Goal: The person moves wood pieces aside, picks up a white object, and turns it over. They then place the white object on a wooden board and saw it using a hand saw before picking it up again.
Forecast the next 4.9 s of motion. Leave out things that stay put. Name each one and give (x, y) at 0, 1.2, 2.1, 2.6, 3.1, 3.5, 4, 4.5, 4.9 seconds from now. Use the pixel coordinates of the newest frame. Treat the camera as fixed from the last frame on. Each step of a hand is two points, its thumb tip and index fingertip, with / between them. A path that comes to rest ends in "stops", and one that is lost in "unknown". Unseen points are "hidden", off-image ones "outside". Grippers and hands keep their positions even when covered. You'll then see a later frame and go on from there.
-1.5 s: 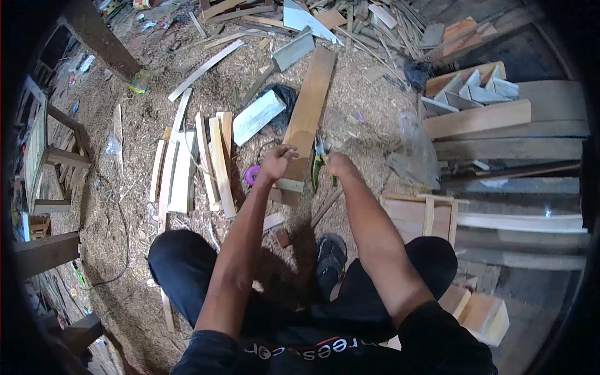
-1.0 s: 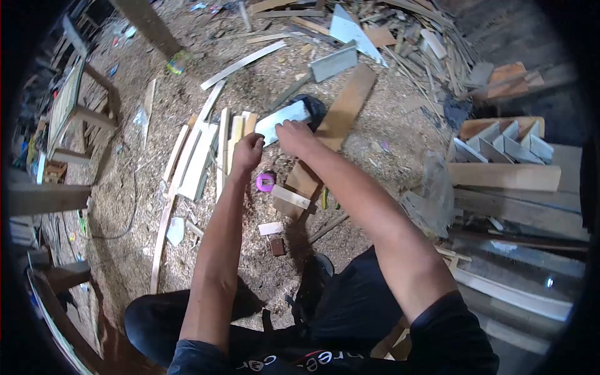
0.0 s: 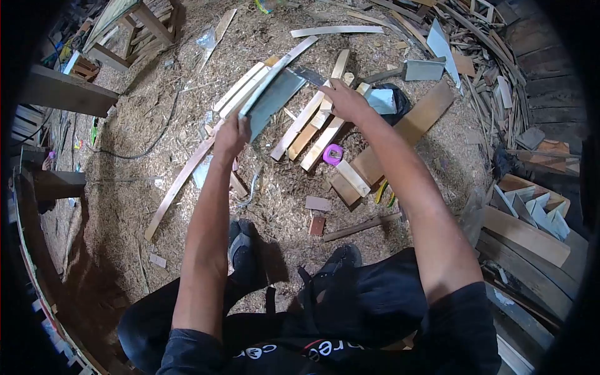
short white painted board: (379, 101) (375, 112) (357, 133) (326, 125) (352, 112) (376, 119) (407, 119) (405, 126) (405, 126)
long white painted board: (267, 92) (269, 103) (269, 103) (267, 104) (302, 95) (346, 88) (398, 92) (393, 106) (395, 111)
long pale wood strip: (304, 116) (297, 130) stops
wide yellowish wood strip: (330, 131) (344, 113) (351, 124) (356, 131) stops
tan wood strip: (309, 131) (336, 108) (336, 130) (335, 147) stops
thin light wood slat: (339, 69) (360, 109) stops
left hand: (245, 117)/(241, 110) (324, 128)/(318, 113) (333, 122)/(338, 119) (263, 145)/(234, 122) (291, 114)/(319, 121) (358, 142)/(368, 137) (398, 156)/(397, 139) (396, 141)/(383, 141) (400, 148)/(388, 148)
right hand: (334, 107)/(322, 90) (383, 132)/(392, 104) (363, 143)/(370, 135) (328, 129)/(337, 126) (358, 111)/(353, 120) (380, 117)/(369, 126) (402, 121)/(379, 126) (404, 114)/(382, 128) (406, 115)/(384, 126)

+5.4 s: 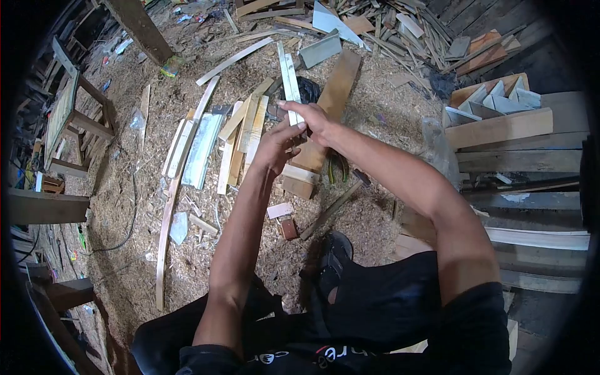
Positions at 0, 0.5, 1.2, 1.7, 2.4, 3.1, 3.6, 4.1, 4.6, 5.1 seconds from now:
short white painted board: (294, 92) (295, 87) (266, 111) (258, 120) (265, 119) (284, 104) (265, 155) (229, 170) (231, 144) (243, 137)
long white painted board: (285, 84) (286, 79) (251, 112) (247, 125) (246, 88) (292, 86) (271, 136) (231, 151) (239, 124) (254, 115)
left hand: (300, 125)/(302, 125) (303, 132)/(301, 128) (269, 110)/(274, 102) (239, 104)/(244, 102) (245, 108)/(267, 90) (305, 103)/(285, 104) (281, 155)/(253, 141) (244, 168)/(212, 158) (249, 155)/(222, 136) (255, 153)/(226, 121)
right hand: (281, 103)/(281, 114) (278, 111)/(291, 116) (276, 160)/(286, 111) (286, 101)/(287, 101) (286, 130)/(284, 136) (288, 139)/(302, 127) (300, 141)/(306, 129) (274, 147)/(276, 134) (294, 127)/(295, 119) (282, 111)/(293, 100)

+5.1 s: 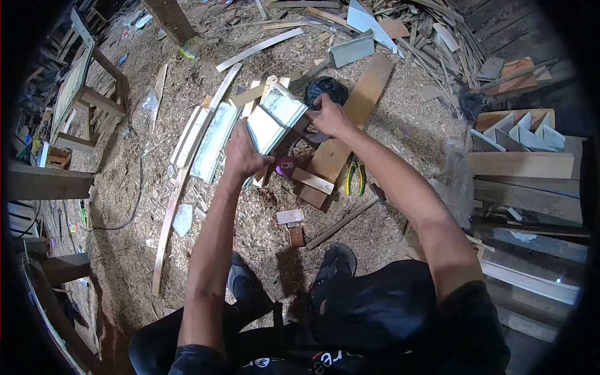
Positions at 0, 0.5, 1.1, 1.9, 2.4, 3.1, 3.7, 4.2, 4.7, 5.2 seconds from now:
short white painted board: (261, 139) (298, 154) (284, 139) (317, 128) (311, 141) (305, 143) (308, 143) stops
long white painted board: (276, 117) (323, 150) (308, 123) (339, 122) (333, 141) (324, 144) stops
hand saw with brown handle: (304, 124) (343, 160) (318, 142) (367, 174) (343, 177) (342, 164) (345, 166) stops
thin light wood slat: (258, 92) (328, 104) (266, 77) stops
left hand: (272, 157)/(245, 119) (307, 170)/(306, 132) (292, 162)/(279, 119) (319, 149)/(318, 113) (316, 163)/(320, 123) (333, 162)/(319, 119) unknown
right hand: (306, 114)/(319, 103) (359, 164)/(362, 168) (334, 142)/(337, 142) (382, 194)/(377, 189) (363, 198)/(346, 198) (354, 223)/(355, 191) (345, 200)/(349, 196) (355, 199)/(361, 187) (357, 191)/(360, 181) (359, 194)/(364, 183)

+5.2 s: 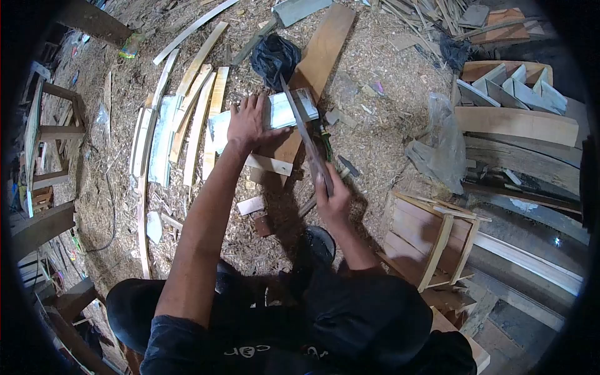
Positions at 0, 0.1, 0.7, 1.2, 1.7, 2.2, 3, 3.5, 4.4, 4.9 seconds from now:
short white painted board: (255, 118) (255, 118) (252, 120) (253, 123) (254, 117) (254, 118) (257, 120) (257, 118) (231, 113) (198, 136)
long white painted board: (277, 114) (276, 116) (267, 123) (266, 127) (274, 115) (274, 116) (276, 115) (277, 114) (274, 116) (268, 116)
hand saw with brown handle: (307, 139) (309, 130) (322, 85) (322, 89) (324, 86) (314, 117) (303, 129) (305, 138) (346, 106) (330, 95)
left hand: (288, 134)/(260, 92) (289, 134)/(261, 93) (209, 135)/(208, 133) (212, 141)/(215, 142) (277, 138)/(254, 94) (279, 140)/(253, 95) (278, 136)/(254, 96) (278, 136)/(255, 96) (255, 128)/(225, 95) (270, 133)/(245, 95)
right hand: (318, 176)/(325, 160) (319, 167)/(325, 153) (284, 118)/(294, 111) (290, 119)/(297, 115) (289, 115)/(296, 111) (326, 156)/(343, 137) (313, 160)/(317, 144) (316, 164)/(317, 150) (338, 142)/(345, 127) (315, 116)/(329, 99)

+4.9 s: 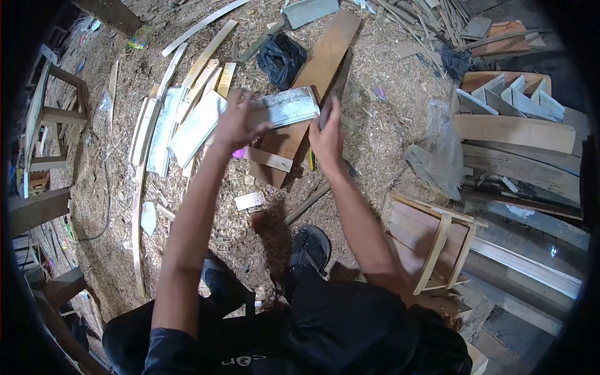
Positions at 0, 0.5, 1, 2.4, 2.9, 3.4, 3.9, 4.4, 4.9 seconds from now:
long white painted board: (272, 112) (270, 125) (271, 126) (271, 126) (271, 126) (271, 122) (270, 121) (297, 117) (293, 117)
hand saw with brown handle: (334, 94) (318, 141) (307, 146) (305, 143) (305, 132) outside (299, 132) (339, 145) (320, 147)
left hand: (273, 127)/(251, 89) (295, 144)/(276, 102) (294, 139)/(286, 106) (292, 140)/(278, 101) (292, 139)/(278, 100) (289, 140)/(281, 99) (285, 141)/(283, 100) (312, 145)/(320, 107) (308, 115)/(313, 101)
right hand: (318, 114)/(332, 98) (318, 178)/(323, 166) (309, 187)/(317, 172) (306, 182)/(317, 165) (307, 166)/(319, 150) (370, 3)/outside (292, 173)/(308, 161) (323, 181)/(336, 177) (306, 175)/(318, 182)

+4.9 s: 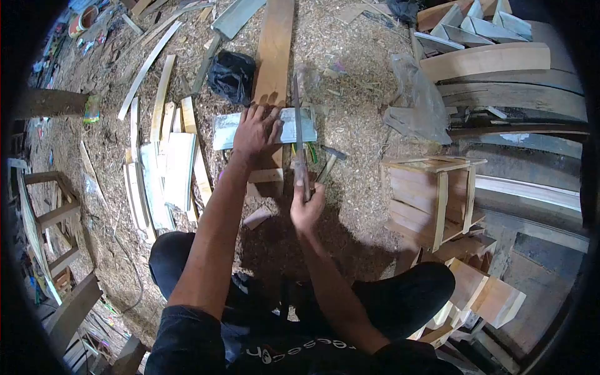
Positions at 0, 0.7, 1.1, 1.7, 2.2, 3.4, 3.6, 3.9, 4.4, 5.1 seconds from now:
hand saw with brown handle: (300, 148) (297, 151) (298, 155) (298, 158) (297, 139) (299, 151) (298, 140) (298, 138) (298, 166) (298, 157)
right hand: (297, 180)/(311, 180) (297, 185)/(295, 182) (299, 192)/(295, 195) (295, 194)/(293, 203) (296, 178)/(294, 194) (299, 189)/(296, 194) (299, 184)/(296, 193) (298, 168)/(296, 185) (295, 199)/(292, 207) (296, 190)/(294, 190)

